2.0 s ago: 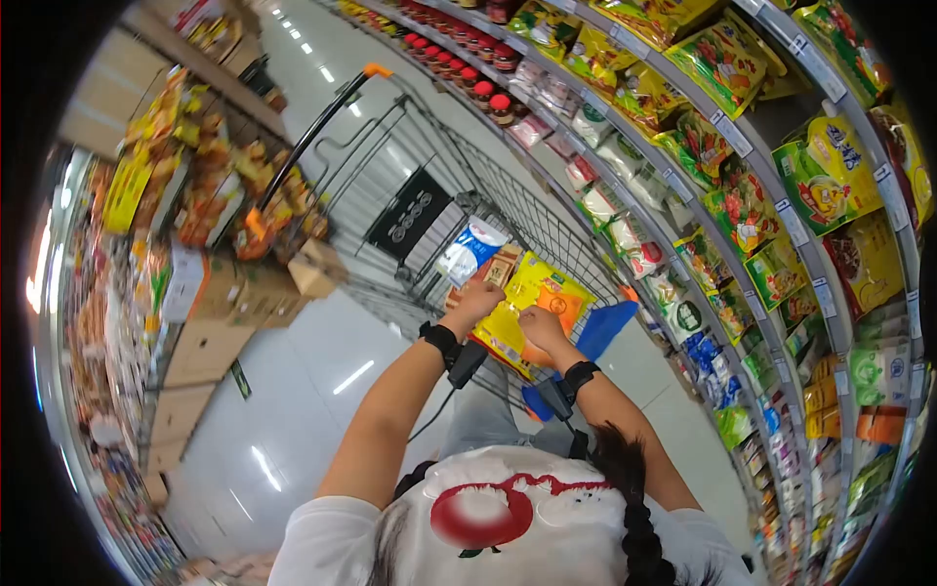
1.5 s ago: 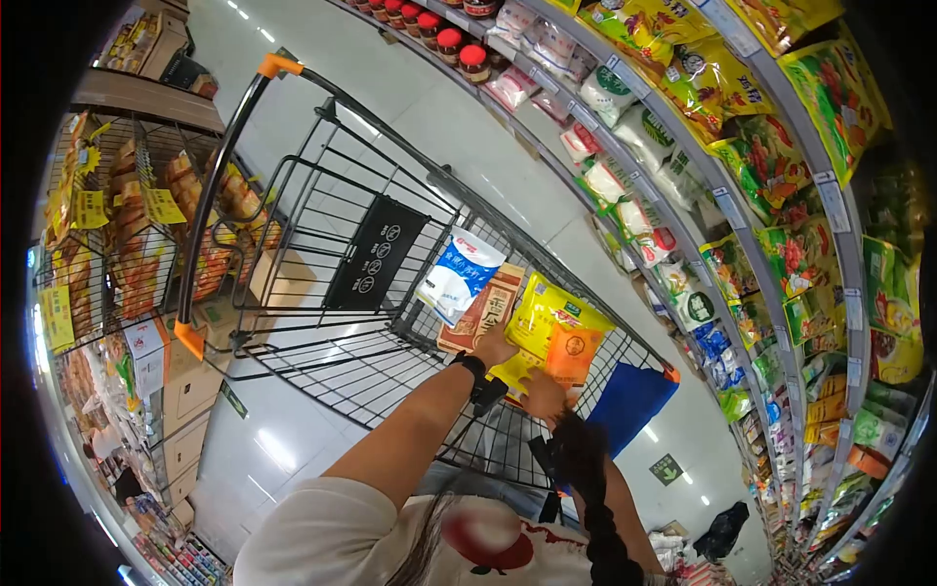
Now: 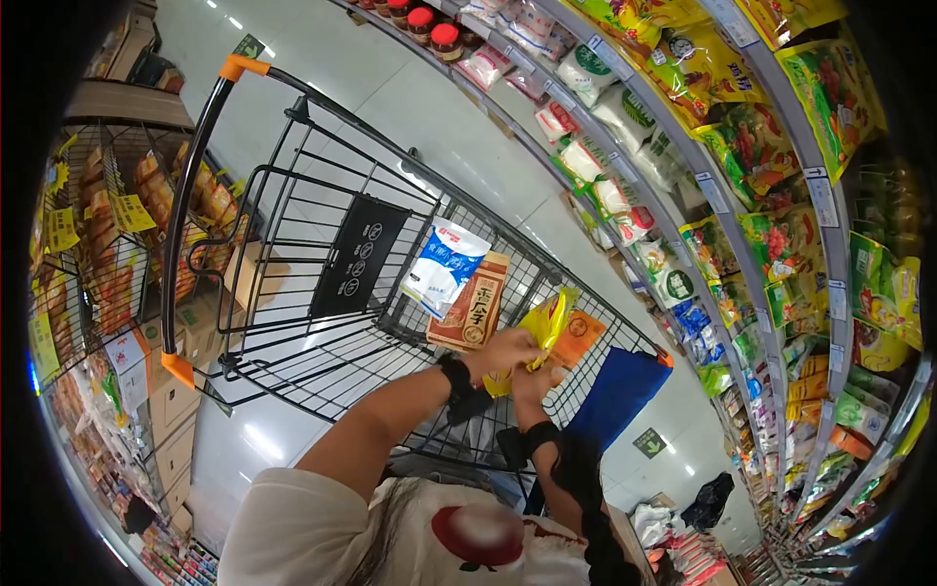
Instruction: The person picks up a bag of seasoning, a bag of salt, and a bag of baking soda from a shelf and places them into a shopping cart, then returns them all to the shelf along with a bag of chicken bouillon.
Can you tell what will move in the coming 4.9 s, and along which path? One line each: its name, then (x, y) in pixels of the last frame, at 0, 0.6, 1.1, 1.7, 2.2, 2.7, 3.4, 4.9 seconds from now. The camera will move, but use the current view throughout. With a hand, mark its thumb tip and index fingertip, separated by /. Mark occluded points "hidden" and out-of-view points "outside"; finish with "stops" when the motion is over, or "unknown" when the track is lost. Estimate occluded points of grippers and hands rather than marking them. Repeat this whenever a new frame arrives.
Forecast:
large yellow chicken bouillon bag: (536, 337) (528, 348) (537, 386) (701, 534) (702, 575) (718, 581) (756, 535) outside
white and blue salt bag: (444, 268) (449, 259) (458, 276) (484, 318) (507, 354) stops
left hand: (539, 354)/(529, 349) (437, 286)/(444, 293) (446, 288)/(445, 296) (632, 519)/(644, 511) outside outside outside outside
right hand: (516, 358)/(541, 352) (526, 362)/(543, 353) (564, 414)/(560, 397) outside/(713, 585) outside outside outside/(745, 585) outside

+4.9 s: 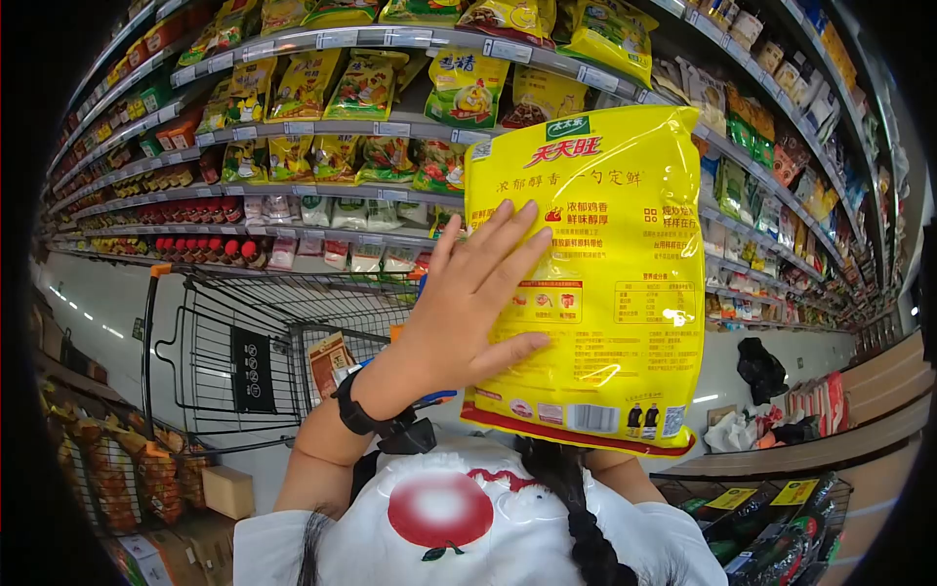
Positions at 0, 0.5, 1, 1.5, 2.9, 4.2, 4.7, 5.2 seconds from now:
large yellow chicken bouillon bag: (586, 275) (605, 277) (543, 204) (519, 207) (560, 193) hidden (567, 266) (585, 286)
left hand: (543, 339)/(544, 237) (528, 349)/(525, 251) (506, 293)/(478, 229) (478, 221)/(490, 200) (557, 177)/(546, 175) unknown
right hand: (630, 349)/(582, 313) (653, 286)/(596, 242) (617, 211)/(631, 194) (583, 201)/(587, 193) (580, 187)/(564, 183) unknown

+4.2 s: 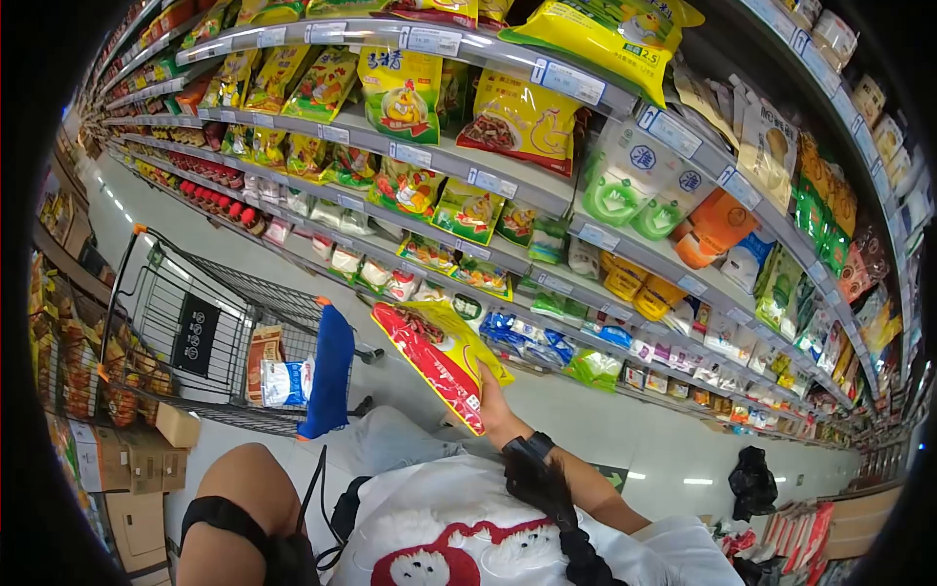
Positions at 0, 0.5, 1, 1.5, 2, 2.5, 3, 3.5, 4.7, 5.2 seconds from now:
large yellow chicken bouillon bag: hidden (479, 348) (518, 372) (509, 355) (497, 289) (512, 185) (516, 135) (508, 131) (514, 125) (509, 132)

